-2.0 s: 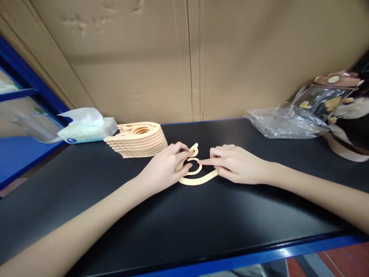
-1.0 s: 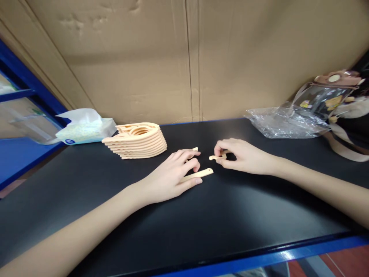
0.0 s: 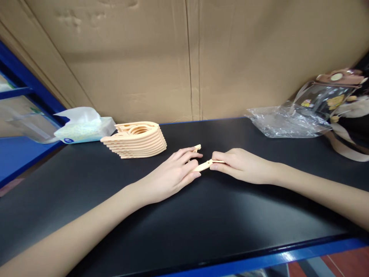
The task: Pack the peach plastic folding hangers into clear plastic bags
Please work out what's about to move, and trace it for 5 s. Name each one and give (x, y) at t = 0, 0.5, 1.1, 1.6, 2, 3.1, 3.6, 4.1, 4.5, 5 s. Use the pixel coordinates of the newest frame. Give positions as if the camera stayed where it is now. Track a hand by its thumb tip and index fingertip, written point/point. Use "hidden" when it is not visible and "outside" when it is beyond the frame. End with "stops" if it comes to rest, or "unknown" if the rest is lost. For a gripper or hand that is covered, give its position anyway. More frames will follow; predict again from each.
peach plastic folding hanger: (196, 162) (199, 162) (200, 163) (201, 164) (201, 165) (202, 167) (202, 167) (191, 171) stops
small peach plastic hanger clip: (218, 162) (219, 161) (218, 164) (217, 165) (217, 167) (220, 170) (220, 169) (219, 178) (210, 170) (199, 160)
left hand: (199, 175)/(200, 175) (199, 175)/(198, 177) (200, 177)/(200, 177) (200, 177)/(199, 179) (201, 177)/(199, 180) (200, 177)/(199, 180) (200, 177)/(200, 181) (192, 170)/(197, 169) (188, 166)/(195, 162) (191, 161)/(190, 160)
right hand: (210, 166)/(221, 170) (210, 168)/(222, 171) (212, 168)/(219, 169) (214, 169)/(221, 165) (214, 169)/(222, 168) (211, 172)/(220, 169) (212, 171)/(221, 170) (217, 179)/(218, 180) (217, 176)/(213, 179) (222, 175)/(209, 182)

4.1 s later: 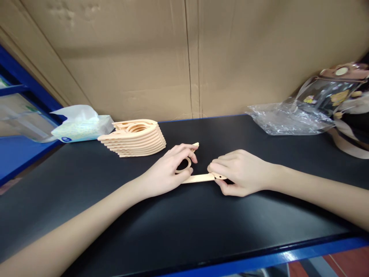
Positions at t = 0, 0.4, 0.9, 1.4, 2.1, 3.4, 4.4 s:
peach plastic folding hanger: (190, 169) (188, 168) (188, 168) (189, 176) (188, 169) (193, 165) (200, 168)
small peach plastic hanger clip: (219, 176) (209, 168) (199, 159) (197, 174) (191, 173) (207, 161) hidden
left hand: (191, 168)/(196, 167) (188, 165)/(194, 160) (191, 160)/(190, 158) (192, 158)/(192, 156) (187, 153)/(194, 154) (181, 151)/(194, 148) (199, 181)/(199, 145)
right hand: (217, 177)/(218, 179) (217, 174)/(213, 178) (222, 174)/(209, 180) (219, 189)/(211, 198) (221, 184)/(200, 186) (216, 164)/(199, 158) (208, 188)/(194, 158)

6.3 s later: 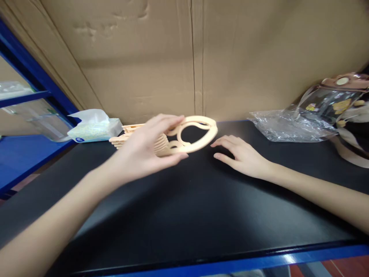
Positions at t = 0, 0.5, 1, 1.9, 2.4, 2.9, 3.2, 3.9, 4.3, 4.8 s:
peach plastic folding hanger: (189, 135) (136, 126) (139, 127) stops
clear plastic bag: (289, 126) (289, 126) (289, 126) (289, 126) (289, 126) (289, 126) (289, 126) (289, 126) (277, 126) (275, 122)
left hand: (186, 154)/(186, 120) (132, 135)/(135, 116) (138, 134)/(139, 117) unknown
right hand: (215, 156)/(212, 150) (213, 165)/(208, 151) (213, 165)/(207, 152) (213, 165)/(207, 152) (212, 165)/(207, 152) (213, 165)/(207, 151) (213, 166)/(207, 151) (223, 151)/(220, 141) (274, 134)/(275, 124) (282, 111)/(282, 110)

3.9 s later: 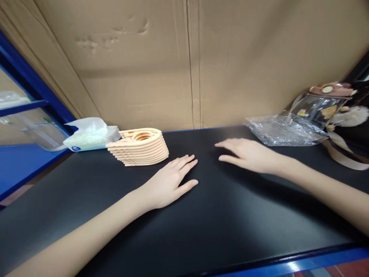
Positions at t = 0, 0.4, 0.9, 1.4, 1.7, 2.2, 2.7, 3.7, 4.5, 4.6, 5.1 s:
clear plastic bag: (284, 131) (272, 132) (270, 128) (229, 140) (236, 168) (230, 174) (236, 178) (240, 177) (241, 188) (243, 192) (239, 183)
left hand: (197, 182)/(198, 161) (196, 182)/(197, 162) (196, 182)/(197, 163) (187, 167)/(190, 146) (184, 167)/(186, 159) (181, 166)/(181, 165) (176, 165)/(181, 163) (196, 191)/(207, 182) (182, 168)/(189, 162) (181, 168)/(190, 163) (177, 164)/(184, 160)
right hand: (222, 157)/(219, 147) (270, 139)/(270, 130) (276, 118)/(276, 117) (242, 148)/(231, 147) (235, 210)/(213, 207) (224, 231)/(211, 223) (229, 229)/(213, 221) (217, 230)/(216, 227) (230, 233)/(224, 231) (230, 240)/(220, 236) (224, 246)/(219, 238)

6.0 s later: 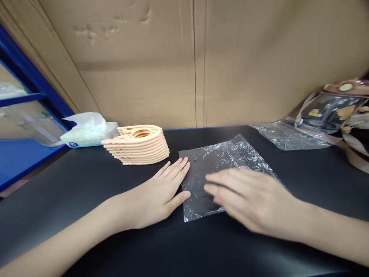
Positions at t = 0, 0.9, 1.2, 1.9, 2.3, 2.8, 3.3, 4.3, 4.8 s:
peach plastic folding hanger: (137, 133) (137, 133) (136, 134) (142, 127) (205, 177) (203, 167) (206, 167) (209, 175) (231, 154)
clear plastic bag: (228, 169) (227, 179) (228, 179) (228, 180) stops
left hand: (188, 194)/(193, 164) (157, 149)/(153, 109) (136, 146)/(131, 117) (148, 144)/(138, 110) (205, 200)/(196, 154) (196, 189)/(190, 148) (195, 187)/(191, 149) (196, 190)/(199, 155) (194, 185)/(194, 149)
right hand: (222, 196)/(210, 189) (253, 145)/(253, 150) (250, 141)/(251, 147) (244, 144)/(237, 150) (223, 160)/(227, 178) (220, 165)/(226, 174) (220, 164)/(225, 173) (219, 192)/(210, 150) (236, 169)/(223, 136)

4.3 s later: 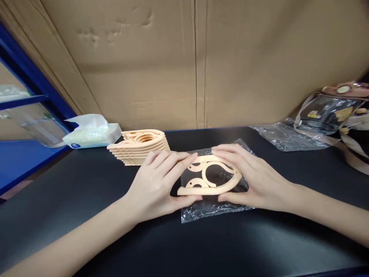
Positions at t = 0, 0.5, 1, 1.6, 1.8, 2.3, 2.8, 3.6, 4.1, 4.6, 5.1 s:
peach plastic folding hanger: (210, 175) (232, 155) (259, 154) (257, 158) (245, 163) (228, 165) (208, 164) (203, 163) stops
left hand: (198, 191)/(201, 156) (196, 186)/(196, 150) (192, 182)/(189, 157) (192, 182)/(190, 158) unknown
right hand: (220, 192)/(212, 152) (237, 170)/(224, 138) (268, 162)/(245, 139) (267, 165)/(243, 141) (254, 176)/(231, 145) (245, 172)/(228, 141) (226, 167)/(220, 142) (224, 166)/(218, 147) (223, 168)/(215, 151) stops

